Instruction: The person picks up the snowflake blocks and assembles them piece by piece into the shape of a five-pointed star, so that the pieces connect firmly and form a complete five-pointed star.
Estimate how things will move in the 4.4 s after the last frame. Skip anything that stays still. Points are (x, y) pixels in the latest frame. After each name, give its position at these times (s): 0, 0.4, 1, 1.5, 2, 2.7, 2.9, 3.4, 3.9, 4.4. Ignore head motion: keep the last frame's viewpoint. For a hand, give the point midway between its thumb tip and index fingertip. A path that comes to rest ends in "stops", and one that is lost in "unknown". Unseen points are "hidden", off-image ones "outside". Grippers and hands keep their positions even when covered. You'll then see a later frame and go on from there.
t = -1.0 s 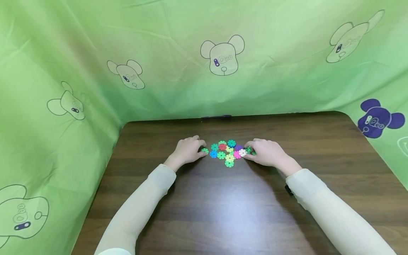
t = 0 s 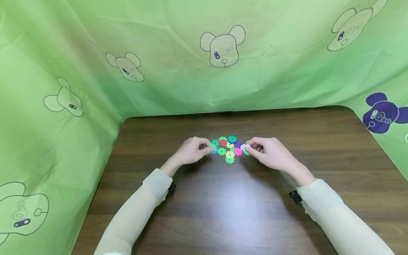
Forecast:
green snowflake block: (212, 147) (221, 152) (227, 158) (227, 160) (218, 158) (216, 158) (216, 158) (218, 157) (221, 156) (225, 157)
white snowflake block: (245, 147) (238, 151) (232, 156) (231, 157) (223, 155) (221, 154) (221, 154) (223, 153) (226, 151) (230, 152)
left hand: (223, 151) (229, 155) (233, 161) (234, 162) (226, 161) (223, 160) (224, 160) (227, 159) (230, 157) (234, 158)
right hand: (257, 150) (249, 155) (243, 160) (242, 161) (262, 147) (246, 152) (248, 152) (250, 154) (245, 161) (240, 161)

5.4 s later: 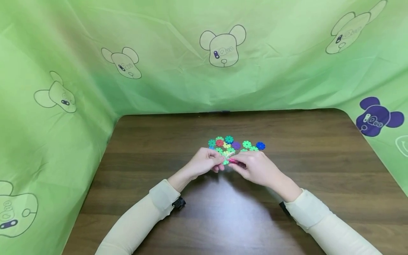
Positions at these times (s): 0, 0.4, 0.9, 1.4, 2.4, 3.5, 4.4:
green snowflake block: (226, 161) (221, 177) (212, 197) stops
white snowflake block: (230, 156) (229, 175) (220, 201) stops
pink snowflake block: (233, 161) (226, 182) (216, 206) stops
dark blue snowflake block: (260, 146) (260, 145) (260, 145) (262, 145) (257, 144) (238, 149) (234, 152)
light blue snowflake block: (212, 148) (212, 148) (212, 148) (212, 148) (211, 147) (226, 151) (229, 154)
left hand: (236, 162) (230, 179) (221, 197) (219, 180) (221, 147) (234, 154) (237, 157)
right hand: (240, 165) (262, 152) (271, 145) (272, 146) (266, 147) (249, 155) (244, 157)

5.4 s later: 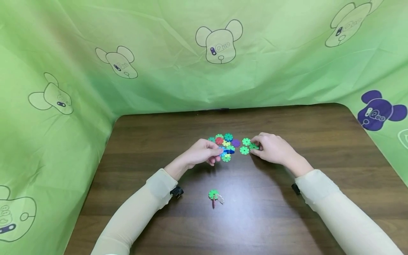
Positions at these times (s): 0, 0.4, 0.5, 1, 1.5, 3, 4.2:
dark blue snowflake block: (229, 152) (229, 152) (229, 151) (230, 148) (233, 149) (232, 151) (233, 190)
light blue snowflake block: (224, 153) (224, 153) (224, 152) (224, 150) (228, 151) (227, 153) (228, 185)
green snowflake block: (254, 147) (254, 147) (254, 147) (249, 147) (236, 154) (232, 157) (227, 192)
left hand: (232, 155) (232, 155) (232, 154) (234, 152) (236, 152) (236, 156) (231, 174)
right hand: (261, 148) (265, 148) (265, 148) (260, 151) (248, 158) (249, 165) (256, 150)

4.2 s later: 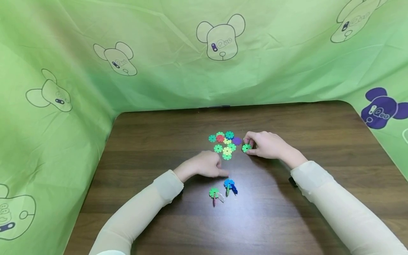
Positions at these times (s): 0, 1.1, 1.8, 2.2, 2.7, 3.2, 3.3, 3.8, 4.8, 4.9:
green snowflake block: (246, 148) (241, 144) (236, 147) (235, 149) (233, 152) (233, 155) (231, 155) (230, 157) (232, 153) (233, 153)
green snowflake block: (218, 148) (223, 145) (229, 149) (229, 151) (229, 153) (228, 156) (226, 156) (225, 156) (227, 153) (227, 152)
green snowflake block: (246, 140) (246, 140) (246, 140) (246, 140) (246, 140) (246, 140) (246, 140) (247, 139) (242, 144) (240, 145)
left hand: (232, 173) (233, 146) (236, 151) (237, 152) (237, 155) (236, 156) (234, 157) (233, 157) (234, 153) (234, 153)
right hand: (257, 148) (252, 148) (248, 152) (247, 153) (246, 155) (245, 157) (248, 155) (258, 140) (253, 145) (251, 147)

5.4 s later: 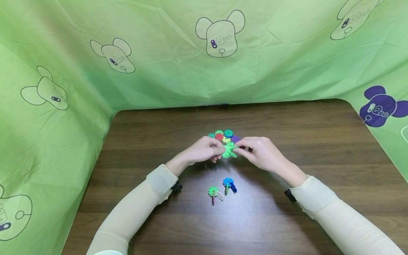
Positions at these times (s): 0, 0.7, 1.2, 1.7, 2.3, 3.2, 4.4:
green snowflake block: (233, 154) (232, 160) (221, 165) (205, 183) stops
green snowflake block: (228, 152) (227, 155) (217, 161) (203, 177) stops
green snowflake block: (234, 148) (231, 153) (222, 159) (208, 178) stops
teal snowflake block: (212, 135) (212, 135) (212, 135) (212, 135) (212, 135) (212, 136) (220, 141)
left hand: (236, 153) (234, 157) (223, 163) (209, 174) (208, 171) (224, 137) (229, 143)
right hand: (245, 151) (242, 155) (249, 149) (249, 141) (248, 140) (253, 138) (248, 142)

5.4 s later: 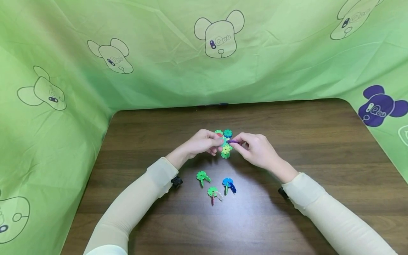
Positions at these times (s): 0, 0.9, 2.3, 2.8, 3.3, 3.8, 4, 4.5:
purple snowflake block: (232, 142) (219, 147) (225, 152) (226, 152) (226, 152) (224, 155) (221, 165) (217, 171)
teal snowflake block: (225, 142) (214, 145) (220, 150) (222, 149) (222, 149) (221, 152) (217, 160) (213, 165)
yellow snowflake block: (226, 149) (226, 149) (228, 145) (229, 145) (228, 146) (227, 150) (222, 159) (220, 166)
left hand: (234, 144) (225, 147) (229, 151) (231, 151) (232, 151) (230, 155) (225, 161) (222, 165)

